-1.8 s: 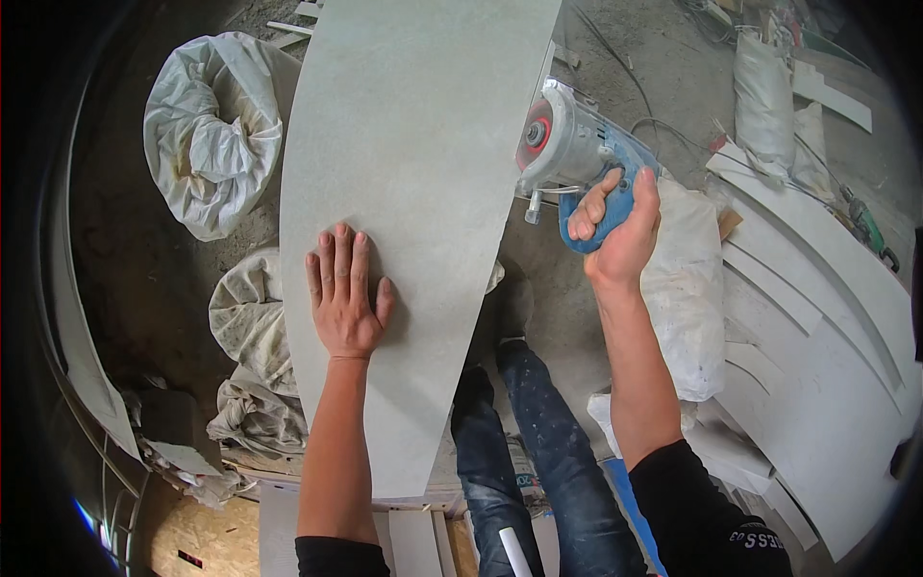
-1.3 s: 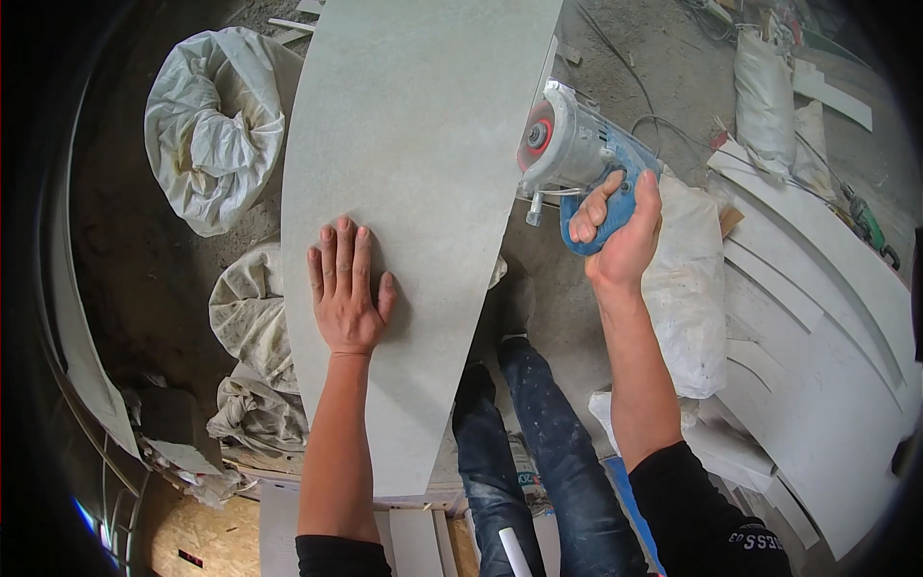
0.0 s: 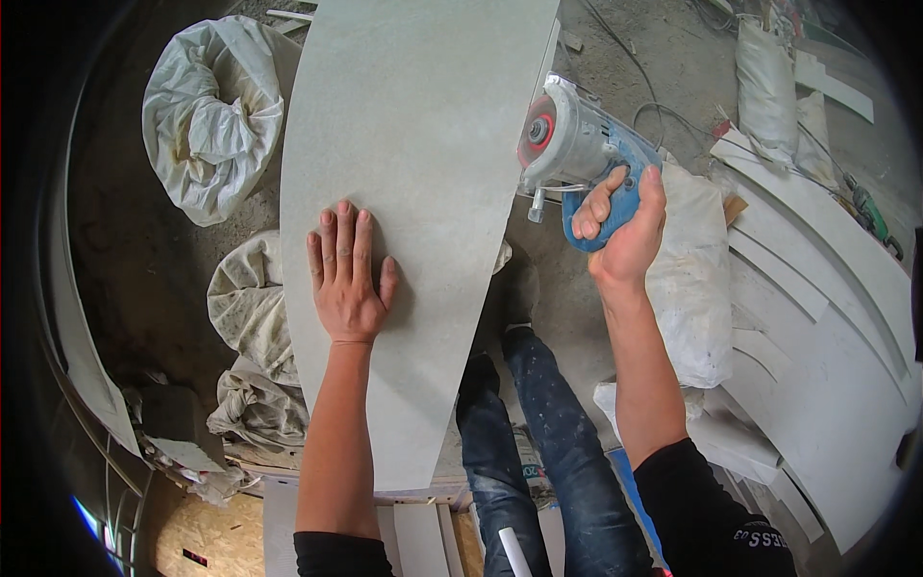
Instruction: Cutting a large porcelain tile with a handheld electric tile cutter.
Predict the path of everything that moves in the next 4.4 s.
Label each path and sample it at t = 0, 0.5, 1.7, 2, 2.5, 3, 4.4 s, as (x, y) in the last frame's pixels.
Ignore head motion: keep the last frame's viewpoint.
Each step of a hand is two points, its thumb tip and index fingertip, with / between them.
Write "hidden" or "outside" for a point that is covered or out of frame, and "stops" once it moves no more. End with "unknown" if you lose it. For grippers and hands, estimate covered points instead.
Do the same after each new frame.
blue and silver electric tile cutter: (586, 153) (584, 156) (580, 169) (580, 171) (576, 180) (574, 182) (571, 196)
right hand: (656, 170)/(612, 183) (654, 171)/(611, 184) (652, 184)/(608, 198) (651, 188)/(608, 201) (649, 197)/(607, 209) (646, 196)/(604, 212) (642, 211)/(600, 226)

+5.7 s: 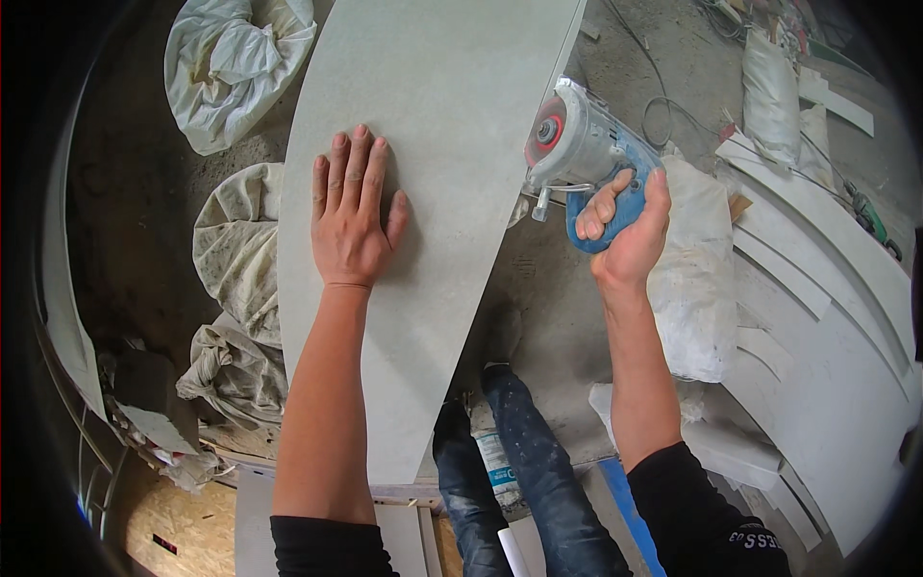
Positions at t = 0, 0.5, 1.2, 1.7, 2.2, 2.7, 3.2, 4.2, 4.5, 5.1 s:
blue and silver electric tile cutter: (591, 154) (589, 160) (588, 164) (584, 166) (582, 173) (580, 178) (579, 182) (575, 193) (573, 197) (571, 203)
right hand: (662, 172)/(619, 187) (661, 179)/(617, 193) (659, 185)/(614, 197) (656, 187)/(612, 198) (655, 195)/(611, 207) unknown

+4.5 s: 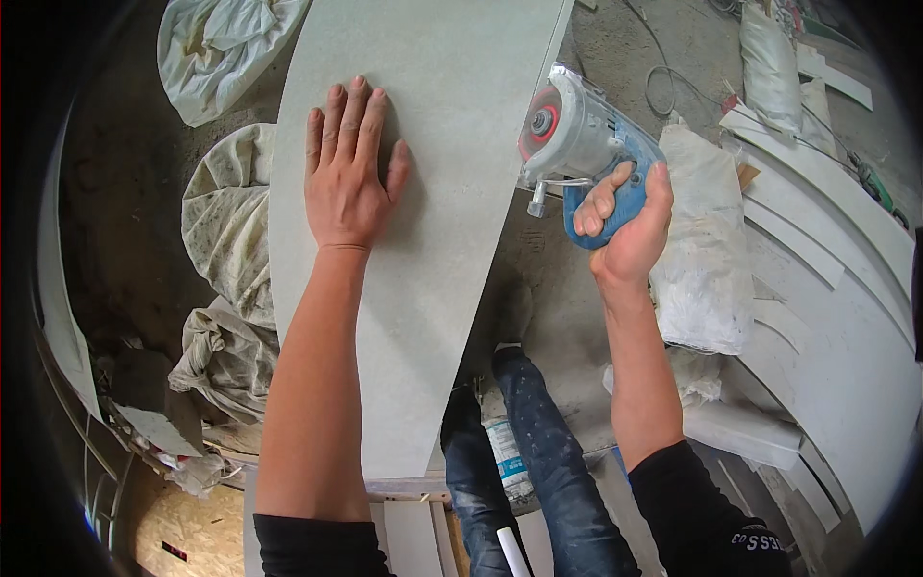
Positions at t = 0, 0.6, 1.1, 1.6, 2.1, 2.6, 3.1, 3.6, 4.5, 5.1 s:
blue and silver electric tile cutter: (587, 144) (586, 151) (584, 156) (583, 161) (581, 166) (580, 171) (580, 177) (579, 184) (574, 193) (573, 198)

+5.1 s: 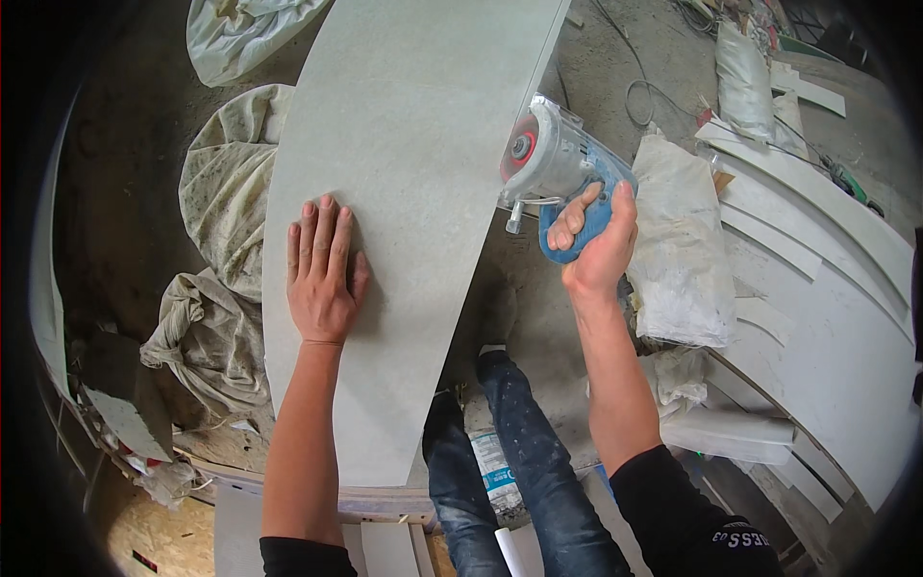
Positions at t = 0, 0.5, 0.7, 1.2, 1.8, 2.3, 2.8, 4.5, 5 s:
blue and silver electric tile cutter: (565, 170) (565, 176) (564, 180) (561, 184) (559, 187) (558, 194) hidden (547, 215) (547, 224)
right hand: (629, 185)/(589, 200) (630, 193)/(589, 208) (628, 196)/(588, 211) (626, 199)/(585, 216) (622, 204)/(582, 219) (623, 209)/(581, 223) unknown

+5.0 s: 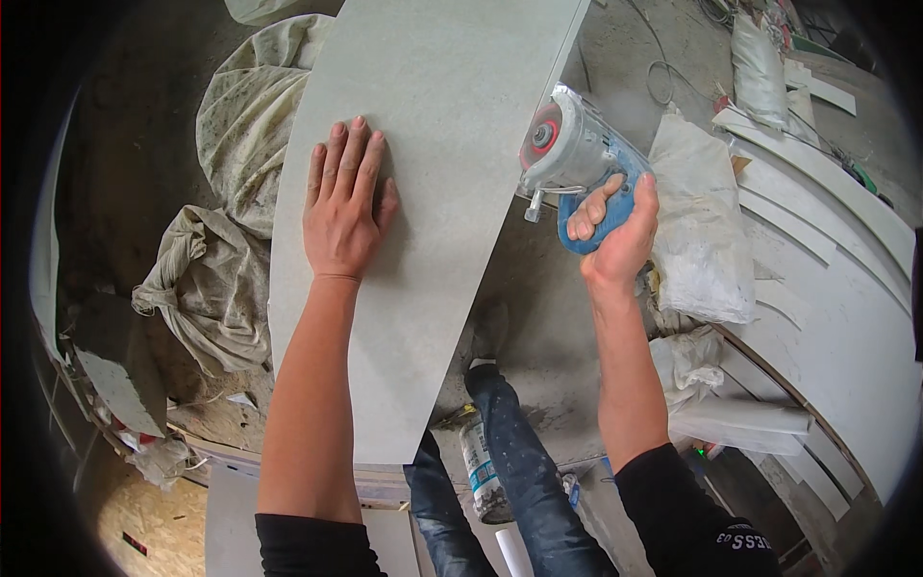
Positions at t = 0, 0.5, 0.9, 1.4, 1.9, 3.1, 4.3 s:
blue and silver electric tile cutter: (583, 160) (581, 163) (579, 166) (576, 170) (575, 176) (570, 192) hidden
right hand: (652, 176)/(611, 192) (650, 181)/(608, 196) (650, 182)/(608, 196) (647, 185)/(606, 197) (646, 194)/(604, 206) (637, 204)/(597, 217) unknown

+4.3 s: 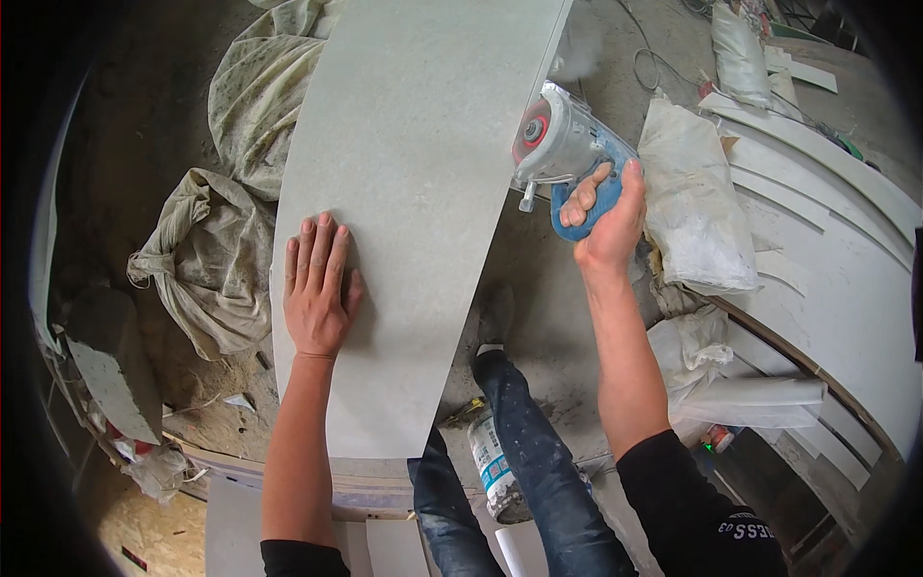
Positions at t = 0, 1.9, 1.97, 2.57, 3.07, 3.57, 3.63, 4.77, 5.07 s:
blue and silver electric tile cutter: hidden hidden (567, 172) (565, 176) (563, 185) (561, 186) (561, 186) (557, 195) (556, 200)

